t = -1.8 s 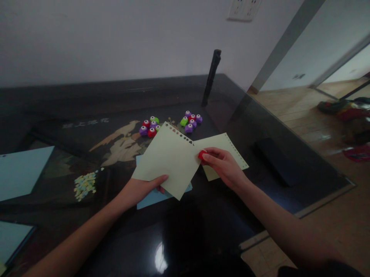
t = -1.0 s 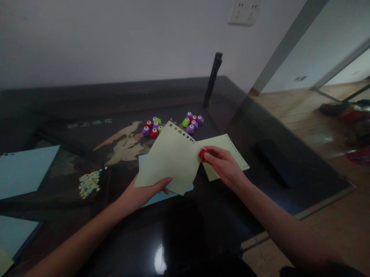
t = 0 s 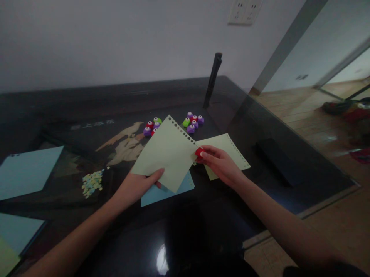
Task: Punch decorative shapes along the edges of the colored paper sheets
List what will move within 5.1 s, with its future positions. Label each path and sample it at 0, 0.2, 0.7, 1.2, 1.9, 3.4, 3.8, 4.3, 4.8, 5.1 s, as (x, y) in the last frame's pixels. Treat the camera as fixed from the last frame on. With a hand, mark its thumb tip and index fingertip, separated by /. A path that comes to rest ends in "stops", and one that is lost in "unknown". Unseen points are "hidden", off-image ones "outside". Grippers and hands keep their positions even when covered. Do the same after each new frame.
left hand: (163, 169)/(159, 184) (165, 169)/(162, 181) (164, 169)/(160, 182) (163, 167)/(163, 173) (160, 165)/(163, 159) (163, 167)/(166, 165) (161, 165)/(163, 161) (162, 165)/(163, 158) stops
right hand: (201, 153)/(198, 149) (201, 154)/(198, 149) (204, 153)/(201, 147) (202, 156)/(200, 149) (201, 159)/(201, 148) (204, 159)/(203, 146) (205, 157)/(204, 146) stops

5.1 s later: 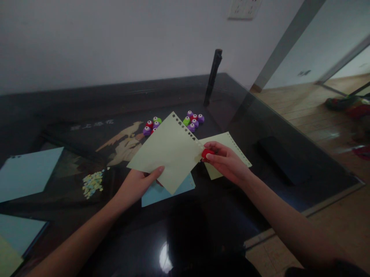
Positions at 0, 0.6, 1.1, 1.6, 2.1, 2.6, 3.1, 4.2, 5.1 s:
pale green punched paper sheet: (169, 152) (162, 147) (155, 142) (152, 141) (162, 148) (169, 154) (169, 157) (170, 162) (171, 157)
red craft punch: (207, 155) (212, 147) (212, 139) (207, 125) (203, 127) stops
left hand: (163, 166)/(164, 158) (158, 161)/(159, 155) (152, 156)/(152, 154) (151, 155)/(152, 153) (158, 162)/(159, 156) (163, 167)/(163, 158) (163, 168)/(163, 160) (149, 158)/(141, 139) (190, 172)/(186, 173)
right hand: (206, 156)/(206, 147) (216, 142)/(211, 139) (211, 142)/(210, 133) (202, 129)/(201, 125) (200, 140)/(200, 143) (201, 152)/(206, 152) (201, 154)/(205, 154) (197, 160)/(197, 163) (192, 169)/(193, 170)

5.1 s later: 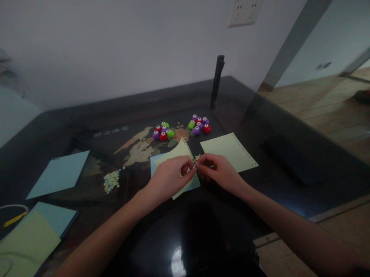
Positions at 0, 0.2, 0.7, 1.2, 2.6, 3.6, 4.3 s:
pale green punched paper sheet: (176, 156) (176, 156) (176, 156) (175, 156) (231, 136) (213, 131) (209, 137)
left hand: (194, 170)/(191, 172) (192, 169)/(190, 170) (190, 170)/(190, 172) (190, 168)/(191, 170) (197, 158)/(198, 161) (192, 144)/(192, 146) (190, 145)/(187, 151)
right hand: (195, 167)/(197, 168) (194, 168)/(196, 170) (192, 169)/(197, 170) (193, 166)/(198, 168) (256, 125)/(255, 127) (264, 117)/(249, 127) (234, 148)/(235, 141)

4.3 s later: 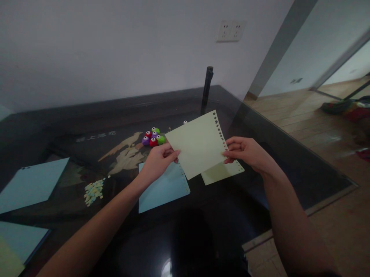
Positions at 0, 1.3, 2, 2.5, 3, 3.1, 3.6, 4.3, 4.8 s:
pale green punched paper sheet: (198, 144) (214, 159) (214, 160) (215, 161) (216, 162) (216, 162) (203, 162) stops
light blue punched paper sheet: (164, 187) (164, 187) (164, 187) (164, 187) (164, 187) (164, 187) (164, 187) (161, 180) (160, 179)
left hand: (180, 152)/(177, 157) (201, 189)/(208, 180) (201, 189)/(208, 181) (201, 190)/(208, 182) (202, 190)/(208, 181) (203, 189)/(208, 179) (145, 165)/(149, 159) (150, 173)/(146, 159) (149, 173)/(147, 160)
right hand: (222, 155)/(223, 148) (226, 153)/(228, 150) (225, 154)/(228, 151) (230, 154)/(232, 152) (230, 154)/(232, 152) (229, 153)/(232, 151) (203, 155)/(201, 155) (171, 167)/(170, 151) (172, 167)/(170, 154)

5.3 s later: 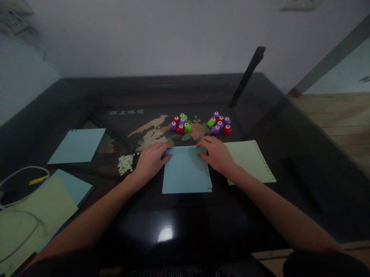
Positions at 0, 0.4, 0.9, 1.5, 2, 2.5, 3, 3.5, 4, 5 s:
light blue punched paper sheet: (187, 169) (186, 165) (187, 161) (189, 155) (192, 159) (225, 144) (234, 138) (240, 136) (249, 131) (245, 130)
lime green craft punch: (187, 128) (187, 128) (187, 128) (187, 128) (187, 128) (187, 128) (187, 128) (190, 127) (211, 152) (215, 163)
left hand: (171, 155)/(172, 149) (168, 148)/(167, 146) (166, 144)/(165, 141) (173, 152)/(176, 147) (174, 153)/(177, 151) (174, 147)/(177, 148) (185, 126)/(187, 123) (190, 130)/(190, 125) (217, 158)/(211, 150) (220, 171)/(217, 162)
right hand: (199, 154)/(197, 148) (200, 153)/(199, 148) (201, 152)/(200, 149) (205, 149)/(204, 146) (209, 157)/(210, 156) (234, 151)/(233, 151) (239, 150)/(238, 149) (243, 149)/(243, 149) (249, 145)/(247, 142) (242, 149)/(242, 152)

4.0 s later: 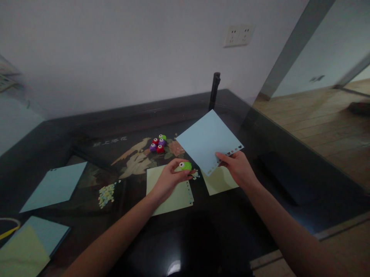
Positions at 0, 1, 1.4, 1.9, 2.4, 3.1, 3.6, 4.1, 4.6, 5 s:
light blue punched paper sheet: (209, 142) (207, 142) (206, 142) (196, 150) (193, 153) stops
lime green craft punch: (185, 166) (190, 176) (194, 180) stops
left hand: (190, 171)/(186, 164) (195, 183)/(193, 174) (198, 187)/(196, 179) (201, 189)/(198, 185) (201, 187)/(199, 185) (200, 188)/(199, 185) (200, 186)/(197, 187) (200, 186)/(197, 186) (200, 185)/(198, 184) (200, 185)/(200, 183)
right hand: (216, 153)/(216, 151) (211, 158)/(213, 161) (210, 159)/(214, 163) (206, 164)/(207, 164) (204, 165)/(205, 166) (203, 167)/(203, 167) (203, 167)/(206, 172) (203, 167)/(204, 170) (202, 167)/(202, 167) (203, 167)/(203, 170)

